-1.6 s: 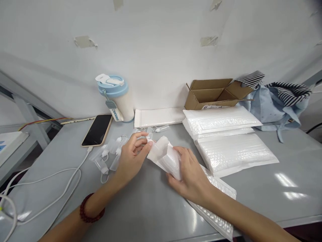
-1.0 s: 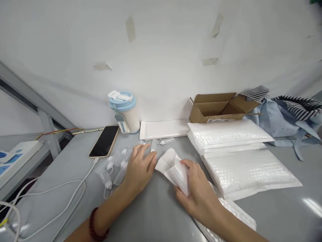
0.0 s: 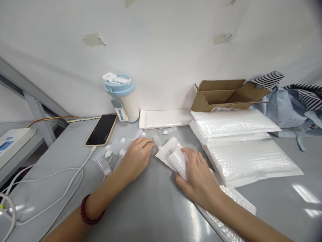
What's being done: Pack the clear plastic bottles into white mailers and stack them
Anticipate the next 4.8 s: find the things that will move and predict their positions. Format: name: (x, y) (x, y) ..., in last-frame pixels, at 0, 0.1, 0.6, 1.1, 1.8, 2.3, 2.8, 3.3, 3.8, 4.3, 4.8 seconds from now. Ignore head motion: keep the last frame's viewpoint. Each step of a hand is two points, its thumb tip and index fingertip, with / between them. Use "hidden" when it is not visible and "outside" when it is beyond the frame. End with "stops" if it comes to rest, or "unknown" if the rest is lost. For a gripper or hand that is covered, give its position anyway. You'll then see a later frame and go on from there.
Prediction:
white bubble mailer: (202, 190) (202, 194) (203, 190) (201, 188) (205, 193) (208, 195) (213, 198) (212, 194) (212, 196) (208, 198) (203, 197)
clear plastic bottle: (157, 142) (157, 142) (159, 142) (157, 144) (168, 150) hidden hidden hidden hidden hidden hidden
clear plastic bottle: (170, 130) (170, 130) (170, 130) (170, 130) (170, 130) (170, 130) (170, 130) (170, 130) (161, 140) (168, 150) (163, 156)
left hand: (150, 148)/(157, 146) (151, 147)/(158, 144) (151, 144)/(153, 140) (153, 147)/(155, 146) (165, 148)/(162, 143) (171, 155)/(172, 157) (179, 154)/(177, 155) (163, 133)/(162, 136) (156, 134)/(154, 135) (169, 147)/(167, 150) (161, 151)/(161, 153)
right hand: (179, 170)/(179, 152) (179, 170)/(179, 152) (180, 170)/(180, 151) (181, 170)/(180, 151) (181, 174)/(178, 152) (183, 175)/(178, 153) (185, 179)/(179, 154) (186, 173)/(184, 151) (185, 173)/(184, 151) (179, 166)/(182, 148) (191, 156)/(189, 162)

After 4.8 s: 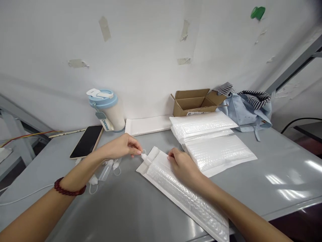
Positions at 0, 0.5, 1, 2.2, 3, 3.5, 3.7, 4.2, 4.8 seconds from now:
white bubble mailer: (182, 190) (180, 189) (174, 192) (161, 190) (165, 188) (169, 194) (167, 195) (227, 147) (224, 149)
left hand: (143, 154)/(144, 156) (148, 162)/(156, 167) (153, 149)/(154, 151) (150, 159)/(149, 154) (150, 164)/(154, 164) (147, 179)/(153, 164) (148, 169)/(151, 163) (186, 140)/(177, 153) (193, 143)/(197, 151)
right hand: (171, 157)/(170, 162) (171, 153)/(172, 159) (172, 150)/(172, 156) (157, 159)/(159, 157) (158, 158)/(158, 162) (161, 156)/(164, 156) (162, 157)/(163, 156) (157, 161)/(155, 174) (157, 163)/(156, 179)

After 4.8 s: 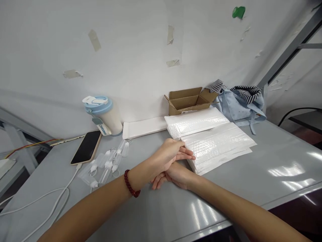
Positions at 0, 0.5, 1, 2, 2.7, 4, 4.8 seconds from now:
white bubble mailer: (146, 127) (146, 127) (146, 127) (146, 127) (146, 125) (168, 178) (159, 187)
left hand: (187, 141)/(191, 148) (197, 149)/(194, 156) (191, 144)/(190, 154) (160, 133)/(158, 136) (151, 132)/(150, 126) (138, 167)/(143, 161) (129, 164)/(132, 173)
right hand: (153, 163)/(153, 178) (153, 165)/(152, 177) (153, 170)/(153, 179) (152, 173)/(153, 175) (150, 172)/(153, 175) (159, 152)/(158, 169) (174, 172)/(163, 171)

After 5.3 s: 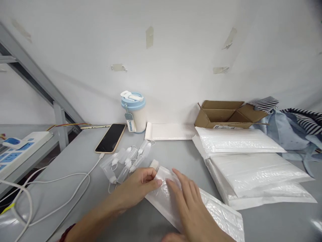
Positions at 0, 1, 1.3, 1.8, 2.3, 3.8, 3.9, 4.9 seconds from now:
white bubble mailer: (191, 205) (196, 194) (195, 193) (194, 195) (193, 199) (194, 196) stops
clear plastic bottle: (147, 151) (149, 149) (145, 150) (152, 161) hidden hidden hidden hidden
clear plastic bottle: (142, 147) (142, 147) (142, 147) (142, 147) (145, 148) (151, 163) (154, 163) hidden
left hand: (166, 179)/(156, 188) (148, 158)/(153, 154) (142, 149)/(145, 147) (147, 153)/(147, 156) (146, 156)/(148, 155) (150, 163)/(152, 160) (150, 162)/(153, 162) (156, 166)/(158, 163)
right hand: (159, 229)/(167, 180) (182, 190)/(181, 170) (182, 189)/(180, 169) (182, 192)/(180, 169) (180, 194)/(179, 171) (184, 196)/(180, 171) stops

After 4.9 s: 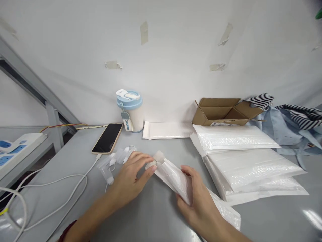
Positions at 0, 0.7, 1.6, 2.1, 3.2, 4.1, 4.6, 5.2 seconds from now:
white bubble mailer: (193, 194) (192, 193) (191, 194) (191, 195) (183, 204) (190, 203) (191, 206) (191, 207)
clear plastic bottle: hidden (136, 168) (140, 162) (148, 164) hidden hidden hidden hidden
left hand: (153, 165)/(156, 162) (135, 170)/(130, 174) (138, 164)/(141, 161) (150, 165)/(148, 161) (152, 165)/(149, 185) (158, 170)/(154, 183) (159, 171)/(164, 168) (152, 186)/(168, 173)
right hand: (183, 195)/(180, 170) (182, 192)/(179, 169) (181, 194)/(178, 170) (175, 191)/(176, 170) (184, 175)/(183, 186) (174, 209)/(165, 175) (167, 216)/(159, 186) (173, 205)/(166, 184)

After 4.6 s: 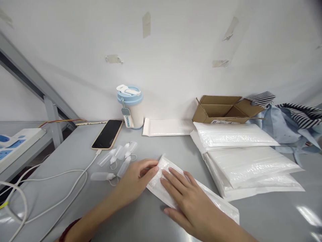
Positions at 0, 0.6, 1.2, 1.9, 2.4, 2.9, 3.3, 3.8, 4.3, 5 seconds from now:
white bubble mailer: (191, 200) (191, 202) (271, 204) (262, 165) stops
white bubble mailer: (168, 127) (168, 127) (168, 127) (168, 127) (169, 127) (169, 124) (167, 134) (182, 192) (175, 186) (179, 187)
left hand: (160, 166)/(164, 164) (153, 181)/(169, 169) (202, 158)/(196, 168) (209, 150)/(211, 159) (161, 132)/(159, 135) (162, 124)/(164, 125) (150, 138)/(159, 136) (160, 187)/(166, 171) (148, 166)/(154, 165) (146, 163)/(146, 166)
right hand: (167, 210)/(159, 181) (173, 200)/(166, 179) (178, 174)/(171, 178) (179, 179)/(177, 185) (178, 178)/(176, 184) (179, 181)/(176, 185) (181, 176)/(182, 181) (171, 206)/(171, 164) (173, 206)/(169, 170) (176, 194)/(171, 169)

